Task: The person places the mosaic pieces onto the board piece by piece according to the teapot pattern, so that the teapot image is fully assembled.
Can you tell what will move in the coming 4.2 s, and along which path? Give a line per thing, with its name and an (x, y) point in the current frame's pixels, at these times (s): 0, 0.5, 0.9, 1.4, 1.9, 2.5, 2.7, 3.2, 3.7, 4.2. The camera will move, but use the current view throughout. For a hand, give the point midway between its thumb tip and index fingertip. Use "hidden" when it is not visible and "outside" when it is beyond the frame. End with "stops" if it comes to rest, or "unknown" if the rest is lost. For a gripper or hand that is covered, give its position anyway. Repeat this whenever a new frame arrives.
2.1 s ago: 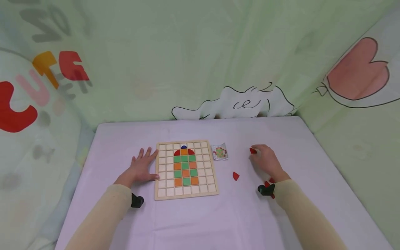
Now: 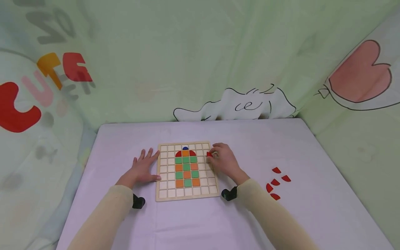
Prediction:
red quarter-circle mosaic piece: (209, 154) (203, 158) stops
right hand: (219, 156) (211, 159) (210, 160) (211, 160) (214, 157) (266, 163) (283, 166) (292, 172) (279, 171) (278, 171)

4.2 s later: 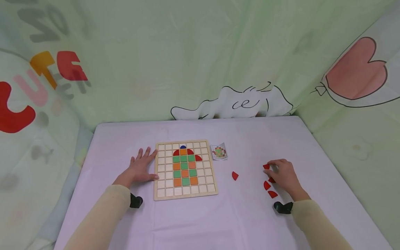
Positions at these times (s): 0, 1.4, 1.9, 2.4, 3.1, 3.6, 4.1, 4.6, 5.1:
red quarter-circle mosaic piece: (266, 167) (207, 164) stops
right hand: (275, 169) (215, 165) (215, 165) (218, 165) (222, 162) (243, 171) (243, 177) stops

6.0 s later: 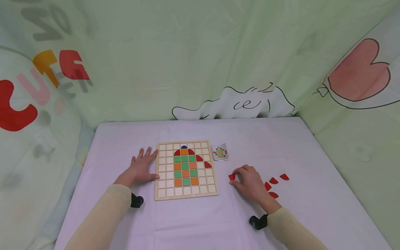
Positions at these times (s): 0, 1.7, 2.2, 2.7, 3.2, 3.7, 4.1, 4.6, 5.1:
red quarter-circle mosaic piece: (232, 177) (208, 172) stops
right hand: (241, 178) (218, 174) (219, 172) (220, 171) (220, 169) (223, 168) (247, 172) (282, 183) (277, 190)

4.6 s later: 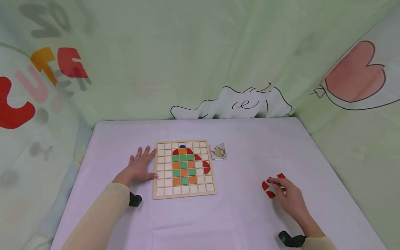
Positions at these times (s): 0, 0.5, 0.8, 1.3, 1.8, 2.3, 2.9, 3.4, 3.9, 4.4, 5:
red quarter-circle mosaic piece: (265, 185) (265, 186) (262, 186) (259, 185) (252, 185) (249, 186) (239, 185) (239, 186) (238, 185) (214, 181) (200, 179)
right hand: (279, 183) (275, 189) (272, 188) (269, 187) (262, 189) (260, 190) (252, 189) (247, 186) (246, 185) (221, 183) (209, 179)

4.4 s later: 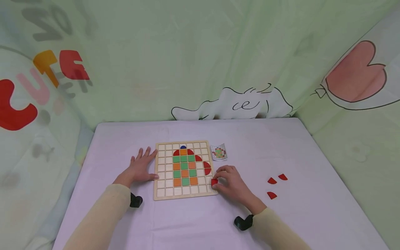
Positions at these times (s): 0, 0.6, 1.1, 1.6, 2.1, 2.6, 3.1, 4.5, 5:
red quarter-circle mosaic piece: (214, 182) (201, 179) stops
red quarter-circle mosaic piece: (272, 195) (272, 195) (272, 195) (272, 195) (272, 195) (272, 195) (272, 195) (264, 192) (227, 176)
right hand: (222, 183) (210, 180) (209, 179) (209, 180) (211, 179) (233, 178) (279, 184) (273, 193) (237, 177)

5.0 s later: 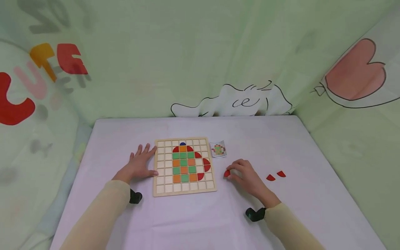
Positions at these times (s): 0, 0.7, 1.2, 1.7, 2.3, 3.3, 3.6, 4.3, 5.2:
red quarter-circle mosaic piece: (227, 174) (177, 163) (161, 164) stops
red quarter-circle mosaic piece: (271, 178) (271, 178) (271, 178) (271, 178) (271, 178) (271, 178) (272, 177) (267, 176) (245, 170)
right hand: (236, 174) (187, 163) (171, 163) (170, 165) (171, 162) (274, 167) (279, 177) (275, 178) (253, 170)

